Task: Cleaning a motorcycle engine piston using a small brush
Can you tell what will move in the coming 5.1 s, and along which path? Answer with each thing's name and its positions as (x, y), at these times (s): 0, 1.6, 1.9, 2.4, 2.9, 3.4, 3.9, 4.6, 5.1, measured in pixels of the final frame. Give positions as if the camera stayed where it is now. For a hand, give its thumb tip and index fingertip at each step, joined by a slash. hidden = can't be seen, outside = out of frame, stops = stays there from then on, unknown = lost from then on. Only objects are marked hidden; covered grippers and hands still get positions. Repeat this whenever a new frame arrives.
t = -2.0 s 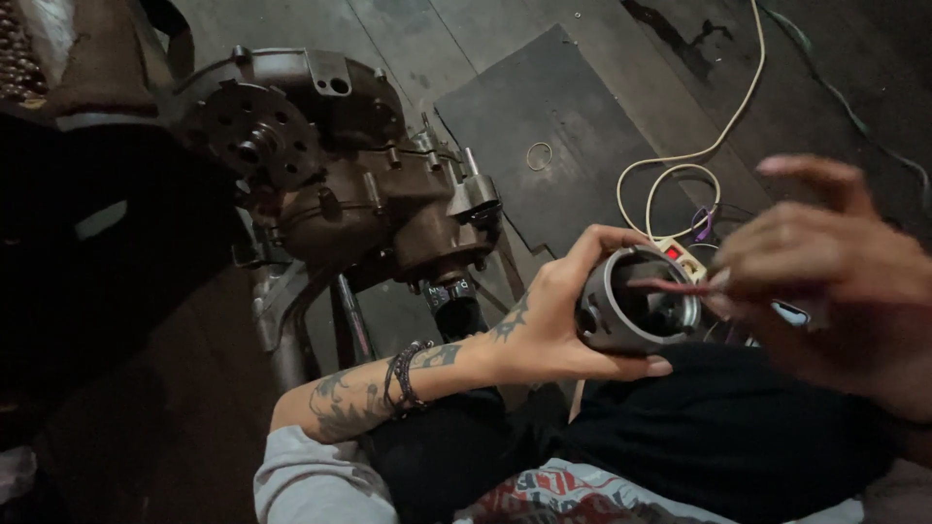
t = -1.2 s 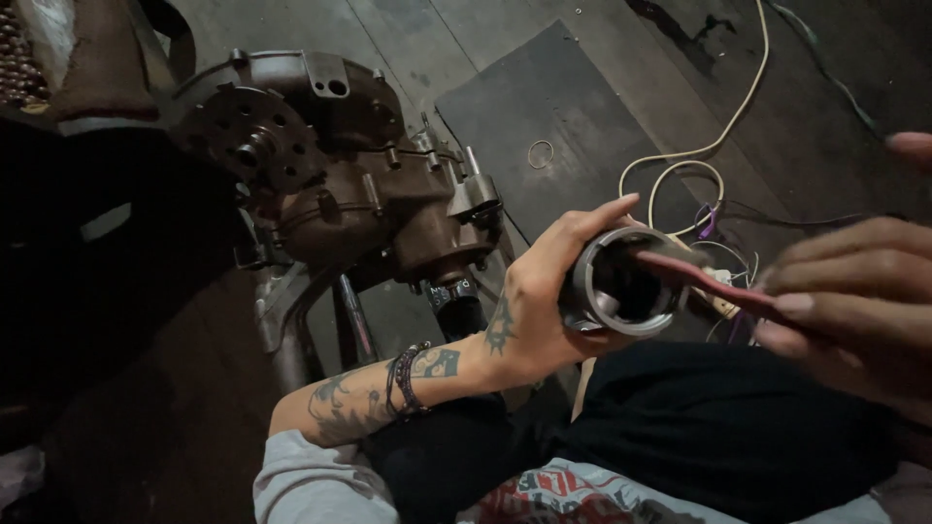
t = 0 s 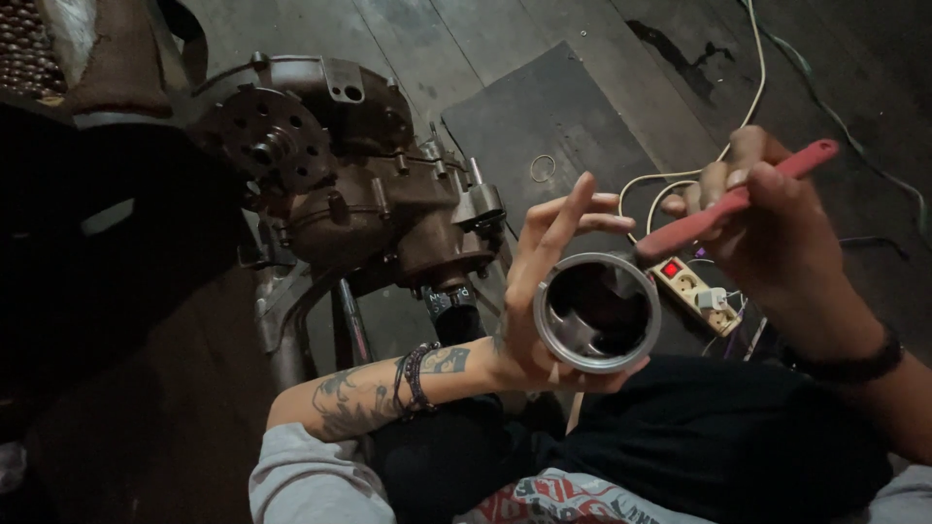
silver metal piston: (597, 313) (618, 301) (619, 317) (617, 311) (603, 298) (595, 293) (598, 295) (611, 299) (584, 303)
small red-handled brush: (735, 201) (788, 352) (730, 357) (732, 372) (787, 383) (782, 308) (746, 318) (772, 274) (768, 352)
left hand: (644, 353)/(587, 181) (642, 331)/(610, 240) (652, 337)/(640, 268) (655, 329)/(656, 272) (632, 312)/(628, 261) (629, 317)/(612, 253) (634, 323)/(610, 243) (635, 357)/(621, 234) (564, 312)/(615, 231)
right hand: (756, 175)/(752, 191) (865, 452)/(852, 401) (729, 470)/(764, 417) (773, 439)/(749, 411) (784, 387)/(771, 376) (859, 376)/(823, 353) (818, 394)/(795, 365) (852, 352)/(815, 318) (872, 360)/(761, 361)

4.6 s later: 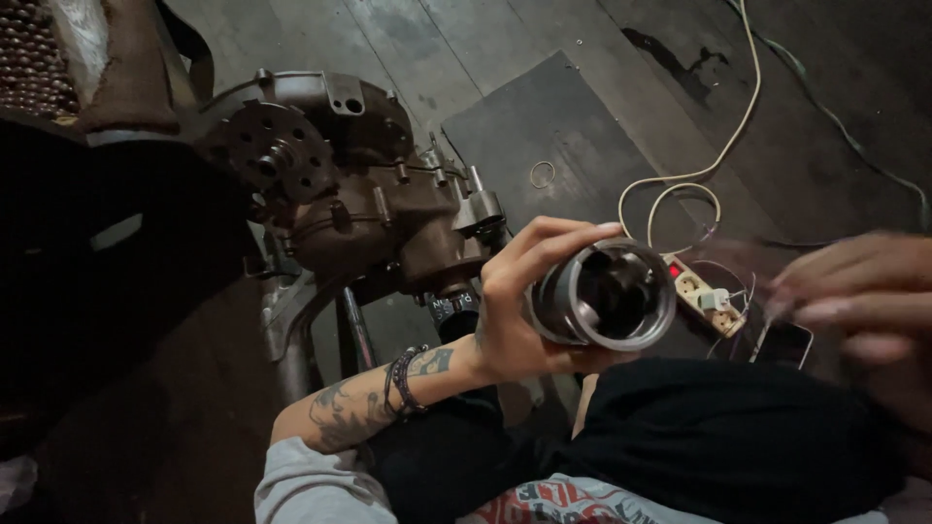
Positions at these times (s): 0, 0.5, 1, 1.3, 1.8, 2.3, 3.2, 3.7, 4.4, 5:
silver metal piston: (604, 295) (577, 301) (570, 309) (568, 299) (573, 302) (563, 300) (570, 311) (568, 304) (570, 307) (591, 314)
small red-handled brush: (765, 269) (757, 342) (670, 273) (662, 302) (651, 342) (677, 267) (683, 274) (664, 292) (643, 339) (654, 350)
left hand: (630, 352)/(611, 232) (557, 308)/(607, 230) (541, 301)/(609, 246) (536, 287)/(603, 233) (544, 299)/(606, 238) (537, 306)/(598, 229) (537, 260)/(626, 274) (532, 260)/(613, 256) (528, 271)/(619, 265) (554, 292)/(622, 270)
right hand: (847, 343)/(809, 312) (857, 346)/(751, 351) (706, 306)/(694, 270) (700, 320)/(682, 301) (692, 337)/(675, 331) (707, 302)/(687, 286) (706, 299)/(670, 292) (690, 310)/(664, 306) (676, 339)/(672, 339) (686, 354)/(662, 354)

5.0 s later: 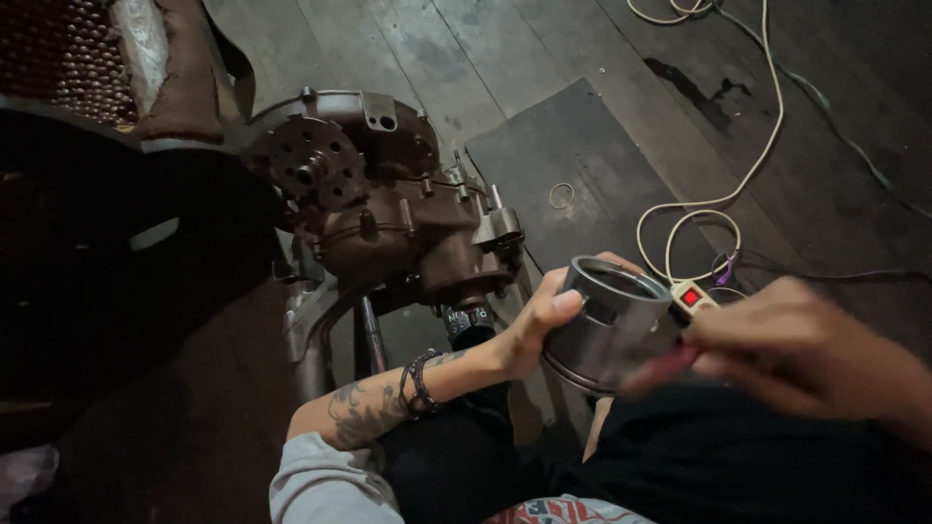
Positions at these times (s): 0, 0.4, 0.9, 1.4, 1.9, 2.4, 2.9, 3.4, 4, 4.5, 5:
silver metal piston: (609, 325) (610, 309) (606, 309) (604, 316) (587, 294) (599, 275) (599, 270) (598, 276) (595, 275) (599, 266) (589, 257)
small red-handled brush: (670, 364) (656, 361) (665, 336) (696, 298) (662, 330) (672, 302) (672, 297) (651, 328) (665, 302) (675, 259) (632, 277)
left hand: (573, 301)/(640, 284) (591, 303)/(627, 261) (585, 304)/(622, 275) (580, 311)/(624, 280) (559, 295)/(606, 258) (593, 294)/(594, 227) (586, 292)/(606, 233) (601, 309)/(596, 231) (601, 303)/(591, 221) (588, 275)/(600, 219) (571, 228)/(607, 231)
right hand: (703, 369)/(679, 368) (696, 362)/(704, 362) (698, 339)/(683, 342) (708, 328)/(679, 329) (695, 338)/(683, 337) (706, 297)/(698, 285) (677, 307)/(689, 293) (668, 332)/(675, 315) (672, 303)/(685, 292) (687, 264)/(688, 247) (650, 277)/(643, 290)

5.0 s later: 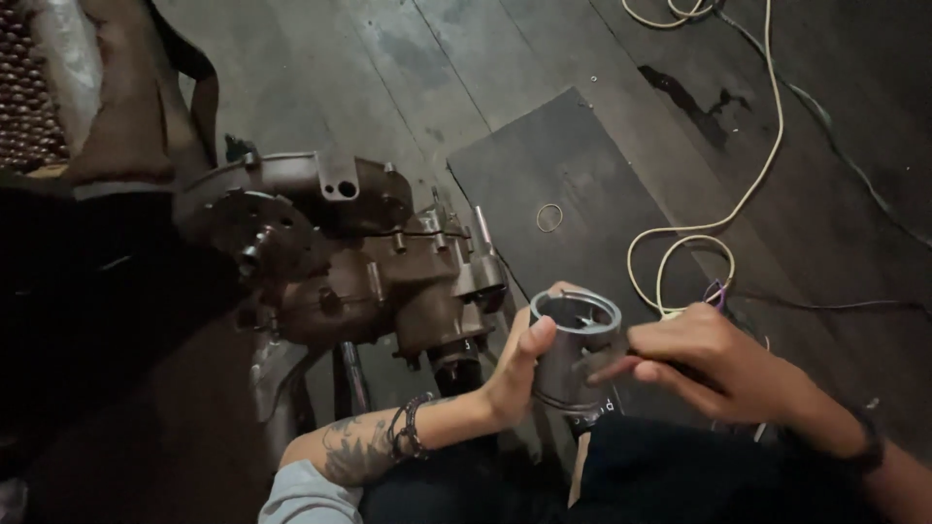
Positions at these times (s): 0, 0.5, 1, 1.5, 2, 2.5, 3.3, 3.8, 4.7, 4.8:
silver metal piston: (572, 349) (568, 380) (559, 386) (593, 371) (606, 361) (605, 370) (567, 327) (557, 280) (560, 309) (551, 314)
small red-handled brush: (619, 365) (767, 379) (763, 425) (751, 370) (661, 368) (696, 332) (667, 269) (621, 254) (657, 273) (643, 307)
left hand: (552, 326)/(594, 312) (547, 323)/(611, 367) (539, 318)/(604, 375) (570, 309)/(635, 359) (581, 311)/(628, 345) (587, 321)/(645, 347) (525, 284)/(594, 299) (511, 282)/(566, 256) (521, 321)/(587, 271) (519, 321)/(585, 270)
right hand: (638, 370)/(630, 378) (765, 367)/(746, 363) (755, 437)/(777, 421) (756, 380)/(784, 372) (690, 373)/(703, 352) (697, 309)/(738, 326) (602, 327)/(632, 317) (590, 278)/(640, 267) (616, 325)/(664, 293) (611, 336)/(665, 297)

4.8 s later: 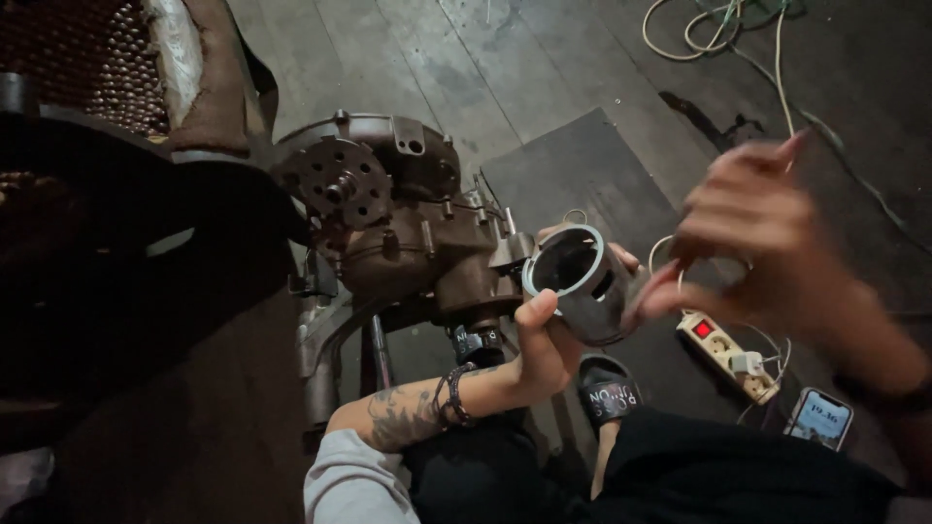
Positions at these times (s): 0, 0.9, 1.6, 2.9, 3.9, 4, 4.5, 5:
silver metal piston: (581, 282) (592, 282) (601, 285) (614, 287) (596, 287) (581, 279) (600, 302) (620, 308)
small red-handled brush: (667, 277) (684, 250) (701, 256) (700, 271) (715, 194) (715, 212) (655, 299) (684, 299)
left hand: (553, 286)/(613, 245) (548, 288)/(622, 260) (564, 289)/(616, 254) (614, 323)/(632, 241) (575, 300)/(606, 236) (547, 265)/(593, 227) (556, 242)/(635, 259) (595, 268)/(641, 266)
right hand: (637, 303)/(687, 269) (653, 286)/(697, 260) (666, 297)/(716, 258) (673, 296)/(718, 263) (710, 195)/(746, 198) (723, 215)/(736, 213) (703, 307)/(692, 300) (736, 308)/(716, 293)

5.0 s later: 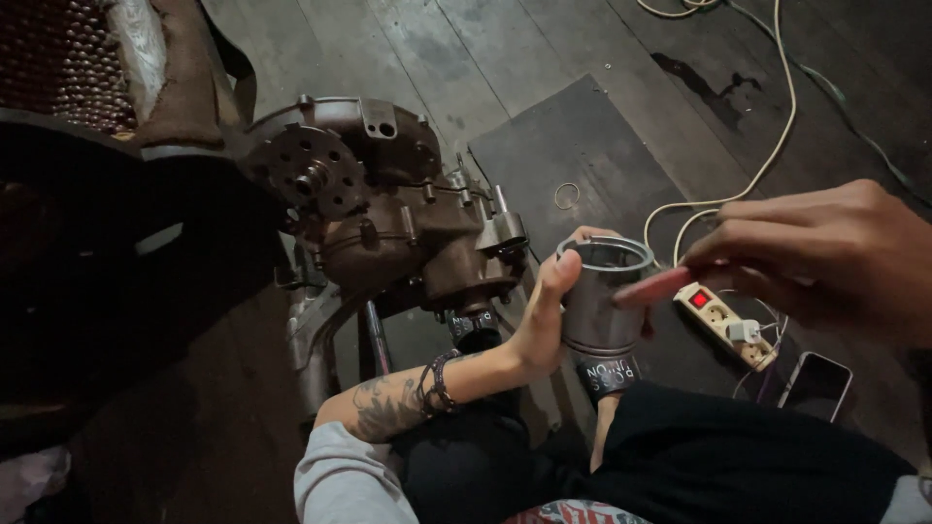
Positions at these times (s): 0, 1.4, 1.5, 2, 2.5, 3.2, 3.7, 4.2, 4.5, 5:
silver metal piston: (603, 295) (614, 293) (615, 294) (620, 291) (586, 276) (588, 289) (596, 302) (587, 289) (586, 290) (582, 275)
small red-handled brush: (670, 282) (652, 329) (653, 338) (657, 336) (636, 312) (629, 327) (655, 293) (652, 276) (658, 274) (657, 289)
left hand: (574, 255)/(624, 249) (587, 253)/(634, 248) (586, 254)/(630, 247) (588, 250)/(636, 248) (540, 239)/(602, 230) (544, 240)/(626, 248) (549, 246)/(644, 266) (544, 244)/(614, 248) (540, 243)/(628, 258) (549, 276)/(591, 227)
right hand: (724, 290)/(703, 275) (722, 338)/(675, 322) (723, 344)/(670, 327) (702, 329)/(688, 330) (694, 322)/(682, 311) (690, 310)/(678, 312) (696, 296)/(694, 292) (707, 316)/(685, 301) (697, 304)/(699, 300) (688, 296)/(674, 281)

